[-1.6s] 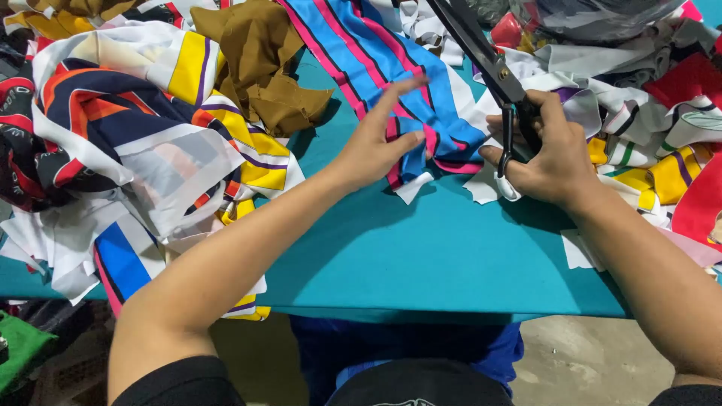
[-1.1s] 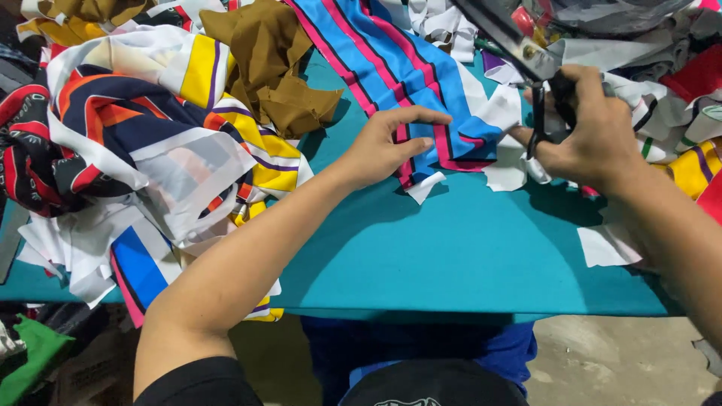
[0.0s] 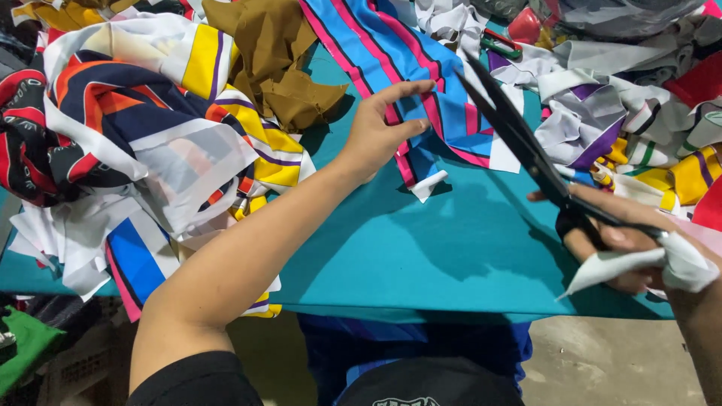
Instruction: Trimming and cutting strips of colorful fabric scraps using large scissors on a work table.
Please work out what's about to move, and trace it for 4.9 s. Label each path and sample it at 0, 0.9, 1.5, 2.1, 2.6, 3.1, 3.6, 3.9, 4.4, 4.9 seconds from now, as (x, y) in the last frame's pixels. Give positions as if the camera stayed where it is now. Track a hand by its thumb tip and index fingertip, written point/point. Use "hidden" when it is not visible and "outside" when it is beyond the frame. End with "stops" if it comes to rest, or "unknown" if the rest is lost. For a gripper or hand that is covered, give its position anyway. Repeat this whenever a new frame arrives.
large black scissors with cloth-wrapped handle: (544, 175) (475, 186) (472, 184) (473, 188) (566, 163) (548, 102) (488, 77) (518, 75) (605, 39) (547, 50)
blue and pink striped fabric: (400, 73) (398, 66) (398, 64) (398, 66) (402, 77) (399, 70) (397, 70) (406, 67) (415, 80) (415, 79)
left hand: (427, 124)/(431, 83) (442, 134)/(427, 69) (445, 135)/(419, 69) (439, 123)/(418, 65) (408, 88)/(410, 63) (423, 113)/(423, 73) (415, 111)/(417, 65) (436, 123)/(432, 83) (461, 204)/(464, 201) (461, 155)/(454, 124)
right hand: (602, 232)/(532, 199) (511, 249)/(469, 214) (498, 244)/(463, 216) (484, 249)/(462, 220) (549, 249)/(598, 181) (526, 195)/(566, 126) (489, 142)/(507, 85) (517, 149)/(544, 78) (538, 104)/(598, 50) (512, 132)/(551, 63)

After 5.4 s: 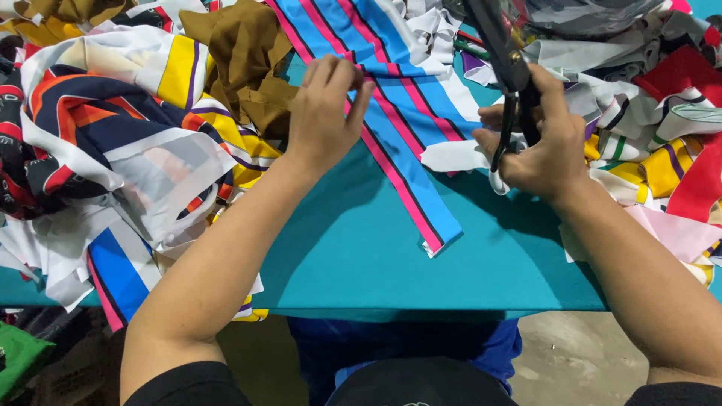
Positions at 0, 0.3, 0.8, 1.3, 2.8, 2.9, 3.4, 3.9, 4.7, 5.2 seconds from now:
large black scissors with cloth-wrapped handle: (510, 61) (474, 78) (510, 52) (465, 79) (511, 83) (511, 80) (499, 74) (439, 109) (420, 143) (436, 148)
blue and pink striped fabric: (384, 85) (385, 84) (385, 87) (389, 85) (381, 84) (380, 84) (380, 82) (374, 74) stops
left hand: (369, 81)/(359, 84) (411, 150)/(379, 168) (408, 121)/(371, 104) (398, 106)/(369, 43) (399, 113)/(416, 111) (395, 117)/(412, 110) (390, 114)/(409, 106) (356, 83)/(356, 50) (346, 74)/(346, 53) (343, 73)/(331, 48)
right hand: (475, 136)/(514, 71) (464, 148)/(487, 80) (479, 126)/(515, 60) (454, 159)/(474, 87) (515, 162)/(552, 87) (517, 160)/(550, 84) (492, 145)/(521, 74) (475, 178)/(439, 140) (485, 194)/(427, 156) (497, 173)/(466, 238)

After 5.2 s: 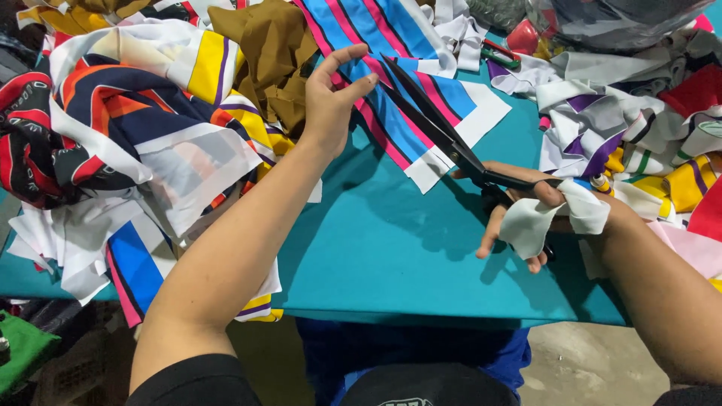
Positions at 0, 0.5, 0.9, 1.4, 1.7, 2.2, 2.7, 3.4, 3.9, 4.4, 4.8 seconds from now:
large black scissors with cloth-wrapped handle: (460, 155) (454, 156) (444, 157) (442, 160) (441, 159) (439, 157) (441, 154) (451, 153) (486, 105) (476, 94) (564, 52)
left hand: (374, 77)/(364, 51) (391, 93)/(378, 46) (414, 118)/(385, 48) (417, 119)/(377, 46) (416, 121)/(377, 46) (416, 123)/(379, 44) (419, 129)/(381, 45) (350, 52)/(356, 30) (413, 111)/(424, 80) (409, 112)/(423, 75) (423, 111)/(412, 94)
right hand: (523, 182)/(487, 246) (547, 205)/(487, 257) (516, 219)/(438, 179) (495, 222)/(439, 186) (491, 223)/(437, 183) (473, 226)/(434, 187) (475, 223)/(433, 185) (479, 223)/(455, 169) (469, 178)/(498, 102) (463, 164)/(492, 90) (526, 123)/(584, 60)

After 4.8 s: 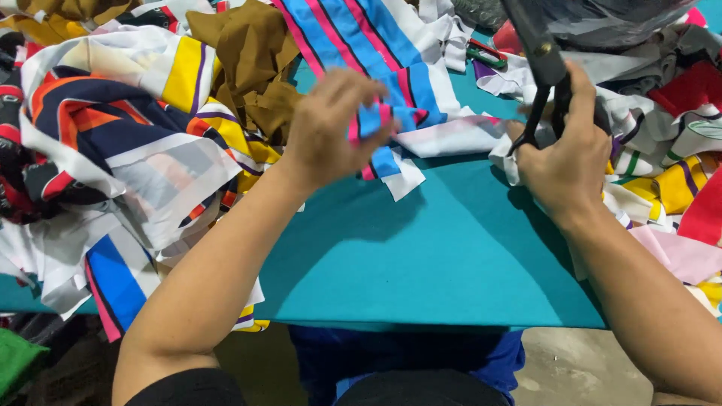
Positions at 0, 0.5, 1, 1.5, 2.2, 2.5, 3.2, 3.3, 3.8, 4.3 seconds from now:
large black scissors with cloth-wrapped handle: (544, 54) (481, 84) (521, 62) (482, 84) (497, 75) (485, 83) (488, 80) (491, 79) (490, 76) (519, 68)
blue and pink striped fabric: (386, 79) (379, 88) (387, 92) (378, 90) (383, 90) (379, 79) (380, 86) (379, 84) (380, 83) (371, 82)
left hand: (400, 118)/(387, 101) (435, 206)/(442, 199) (351, 111)/(364, 116) (363, 88)/(356, 89) (384, 108)/(384, 63) (391, 108)/(349, 37) (382, 127)/(410, 115) (394, 118)/(404, 110) (402, 133)/(413, 115) (393, 134)/(408, 122)
right hand: (509, 127)/(564, 62) (461, 152)/(492, 82) (490, 136)/(536, 74) (468, 155)/(499, 85) (476, 146)/(516, 78) (471, 155)/(506, 86) (473, 151)/(509, 85) (473, 152)/(511, 85) (474, 153)/(506, 82) (508, 154)/(546, 77)

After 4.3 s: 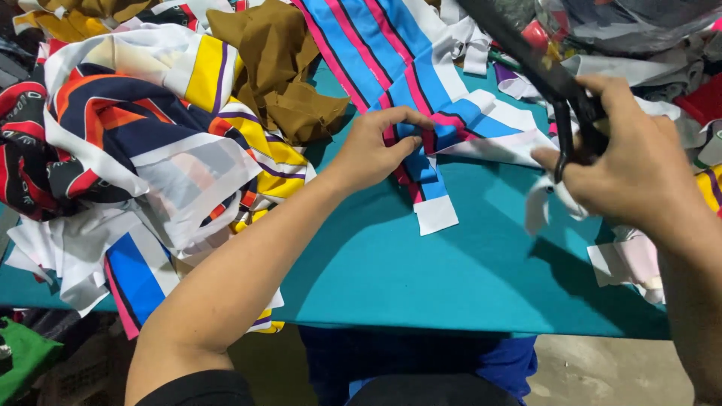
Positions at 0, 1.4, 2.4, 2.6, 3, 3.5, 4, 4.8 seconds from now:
large black scissors with cloth-wrapped handle: (551, 73) (506, 91) (522, 55) (521, 113) (517, 70) (500, 77) (486, 81) (508, 75)
left hand: (417, 138)/(434, 126) (489, 217)/(485, 179) (481, 228)/(486, 194) (472, 198)/(459, 196) (480, 216)/(496, 151) (471, 183)/(467, 184) (488, 222)/(468, 194) (461, 169)/(476, 171)
right hand: (536, 161)/(577, 83) (582, 148)/(499, 88) (569, 93)/(554, 56) (579, 106)/(597, 81) (548, 169)/(540, 114) (497, 164)/(495, 108) (499, 146)/(490, 110) (506, 141)/(501, 100)

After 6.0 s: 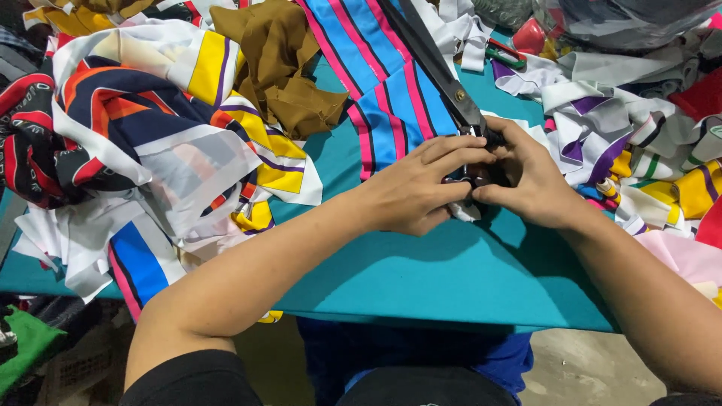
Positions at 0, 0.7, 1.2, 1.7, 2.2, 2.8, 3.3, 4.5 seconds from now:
large black scissors with cloth-wrapped handle: (459, 98) (479, 92) (516, 80) (527, 70) (515, 72) (495, 76) (468, 112) (450, 152)
blue and pink striped fabric: (389, 79) (389, 79) (397, 87) (404, 85) (403, 96) (400, 98) (407, 94) (396, 78)
left hand: (450, 196)/(459, 192) (445, 175)/(474, 133) (429, 177)/(417, 154) (434, 196)/(414, 198) (410, 146)/(365, 126) (427, 123)/(444, 104) (405, 108)/(430, 83) (370, 55)/(355, 12)
right hand: (475, 192)/(470, 121) (479, 187)/(478, 122) (494, 175)/(518, 90) (485, 142)/(524, 83) (482, 173)/(507, 96) (465, 154)/(505, 89) (480, 194)/(465, 138) (514, 200)/(461, 206)

